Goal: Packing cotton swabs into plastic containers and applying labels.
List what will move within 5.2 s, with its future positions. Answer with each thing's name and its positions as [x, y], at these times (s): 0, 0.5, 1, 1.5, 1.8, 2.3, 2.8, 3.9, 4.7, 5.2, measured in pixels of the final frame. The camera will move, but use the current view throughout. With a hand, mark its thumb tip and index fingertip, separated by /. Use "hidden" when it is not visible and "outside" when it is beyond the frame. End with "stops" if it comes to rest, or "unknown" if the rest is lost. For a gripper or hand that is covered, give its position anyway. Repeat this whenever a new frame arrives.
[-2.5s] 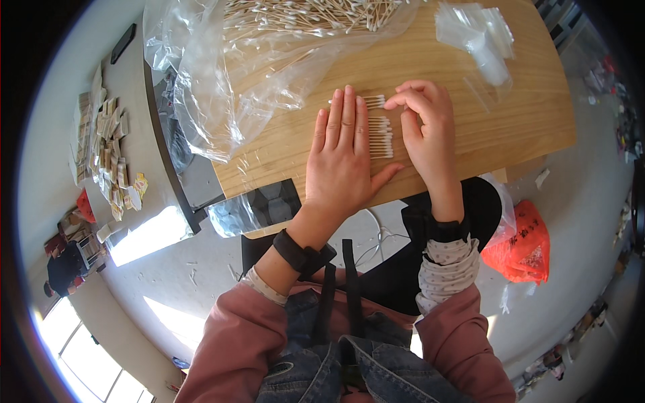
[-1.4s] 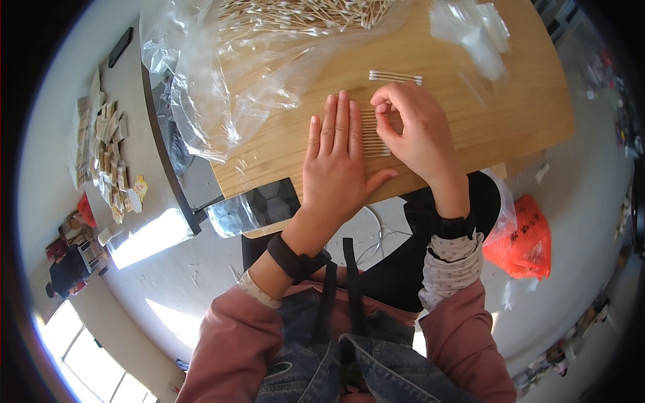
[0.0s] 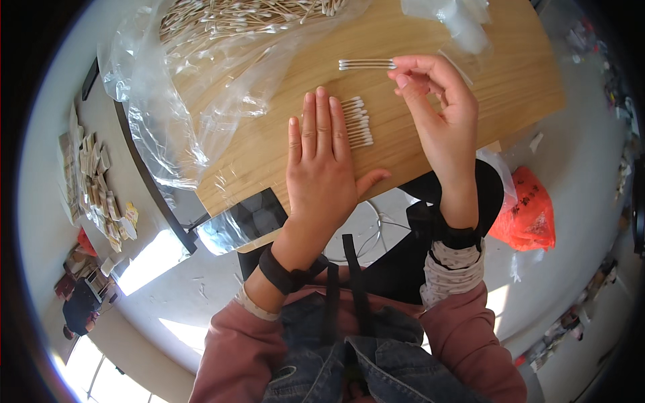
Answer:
row of cotton swabs: [353, 124] hidden hidden hidden hidden [353, 146] [347, 149] hidden [361, 132] [363, 131]
right hand: [401, 79]/[399, 67] [402, 96]/[395, 85] [397, 106]/[393, 90] [382, 136]/[390, 131] [382, 135]/[389, 132] [390, 116]/[379, 109] [430, 125]/[378, 89] [396, 144]/[393, 138] [382, 158]/[390, 162] [385, 157]/[392, 158]

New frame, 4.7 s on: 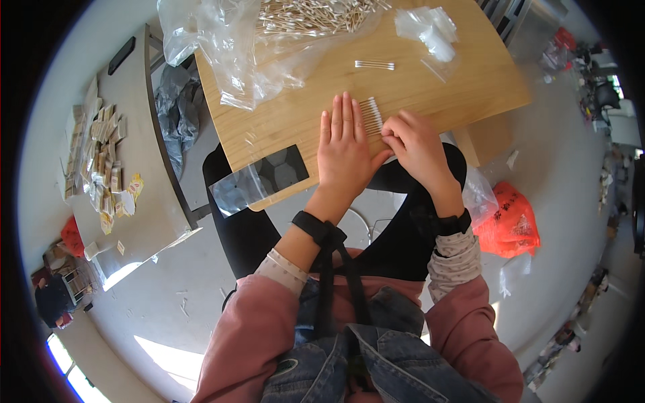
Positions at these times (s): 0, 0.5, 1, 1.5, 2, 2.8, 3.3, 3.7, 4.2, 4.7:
row of cotton swabs: [369, 117] [370, 117] [364, 124] [349, 130] [275, 157] [274, 174] [264, 181] [251, 184] stops
left hand: [389, 150]/[354, 100] [392, 149]/[357, 101] [377, 137]/[340, 94] [242, 174]/[238, 142] [249, 165]/[246, 134] [272, 193]/[254, 160] [275, 194]/[256, 161] [273, 190]/[255, 159] [157, 185]/[151, 181] [140, 194]/[132, 199]
right hand: [385, 134]/[391, 136] [388, 134]/[393, 133] [486, 161]/[488, 151] [349, 98]/[351, 69] [286, 135]/[268, 106] [282, 138]/[265, 112] [270, 147]/[257, 118] [261, 149]/[246, 119] [316, 118]/[313, 95] [305, 124]/[302, 105]

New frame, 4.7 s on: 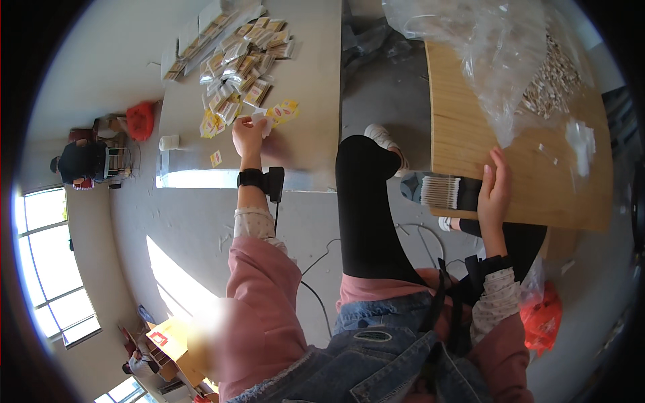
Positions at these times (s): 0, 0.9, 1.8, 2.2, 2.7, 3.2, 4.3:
yellow paper label: [258, 120] [438, 230] [461, 224] [467, 202] [464, 192] [454, 190] [442, 190]
left hand: [267, 120]/[252, 120] [423, 226]/[435, 221] [458, 233]/[454, 228] [417, 172]/[400, 158] [429, 176]/[413, 181] [430, 176]/[413, 180] [416, 168]/[410, 177]
right hand: [489, 166]/[494, 151] [455, 235]/[462, 207] [463, 233]/[464, 225] [473, 199]/[474, 194] [467, 189]/[470, 183] [459, 185]/[463, 180] [484, 188]/[474, 163]

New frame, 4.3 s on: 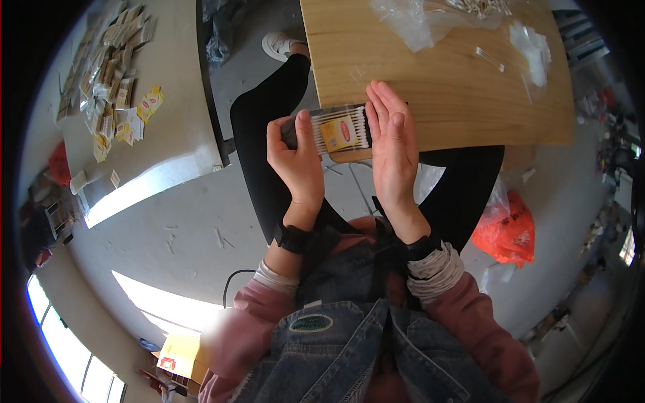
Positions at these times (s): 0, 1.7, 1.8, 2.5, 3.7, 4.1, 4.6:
row of cotton swabs: [340, 131] hidden hidden [362, 124] stops
small bunch of three cotton swabs: [490, 59] [471, 76] [470, 77] hidden hidden hidden hidden
bunch of cotton swabs: hidden [463, 31] [465, 42] [461, 68] [463, 78] [465, 80] [463, 93]
bare wooden swab stick: hidden hidden hidden [478, 51] hidden [476, 68] [471, 70]
left hand: [304, 110]/[303, 122] [451, 25]/[458, 21] [454, 37]/[461, 33] [458, 75]/[466, 47] [454, 85]/[468, 59] [457, 103]/[467, 58] [464, 135]/[461, 78]
right hand: [402, 114]/[382, 83] [468, 84]/[470, 78] [469, 85]/[471, 80] [470, 84]/[475, 67] [474, 70]/[476, 66] [485, 75]/[489, 70] [483, 65]/[488, 61]

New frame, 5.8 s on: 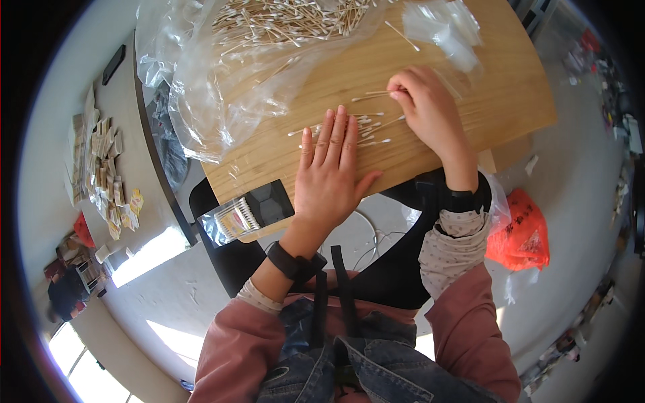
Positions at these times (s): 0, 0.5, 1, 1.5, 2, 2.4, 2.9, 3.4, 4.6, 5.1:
bunch of cotton swabs: [363, 129] [354, 108] [359, 117] [346, 120] [346, 120] [352, 114] [368, 124] [350, 126] [344, 129] [355, 120]
bare wooden swab stick: [377, 93] [411, 70] [408, 95] [411, 107] [385, 146] hidden hidden hidden hidden hidden
left hand: [378, 173]/[351, 116] [385, 151]/[338, 90] [384, 166]/[345, 107] [295, 133]/[293, 122] [286, 126]/[281, 123] [329, 107]/[330, 95] [393, 158]/[351, 99] [281, 135]/[284, 105] [294, 117]/[307, 83] [386, 160]/[338, 94]
right hand: [395, 90]/[399, 89] [408, 83]/[407, 82] [394, 116]/[397, 103] [413, 124]/[420, 118] [394, 149]/[399, 147] [380, 136]/[384, 132] [520, 171]/[523, 162] [422, 111]/[409, 85] [398, 101]/[373, 77] [446, 110]/[413, 78]

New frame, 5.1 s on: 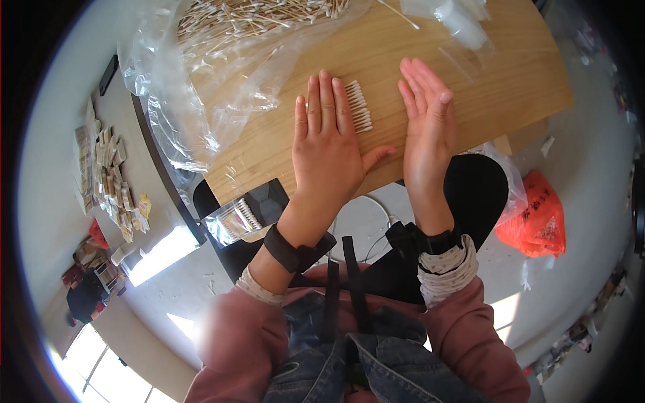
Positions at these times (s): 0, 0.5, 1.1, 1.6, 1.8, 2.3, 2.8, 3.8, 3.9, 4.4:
bunch of cotton swabs: [355, 109] [338, 133] [331, 137] [348, 134] [353, 132] hidden hidden hidden hidden hidden
left hand: [392, 150]/[335, 82] [274, 132]/[280, 89] [256, 150]/[251, 104] unknown
right hand: [453, 96]/[415, 59] [405, 99]/[370, 69] [451, 93]/[400, 60] [416, 124]/[405, 123] [395, 139]/[386, 147] [391, 137]/[381, 143] [393, 131]/[379, 134] [391, 119]/[373, 120] [392, 119]/[374, 120] [388, 115]/[371, 114]

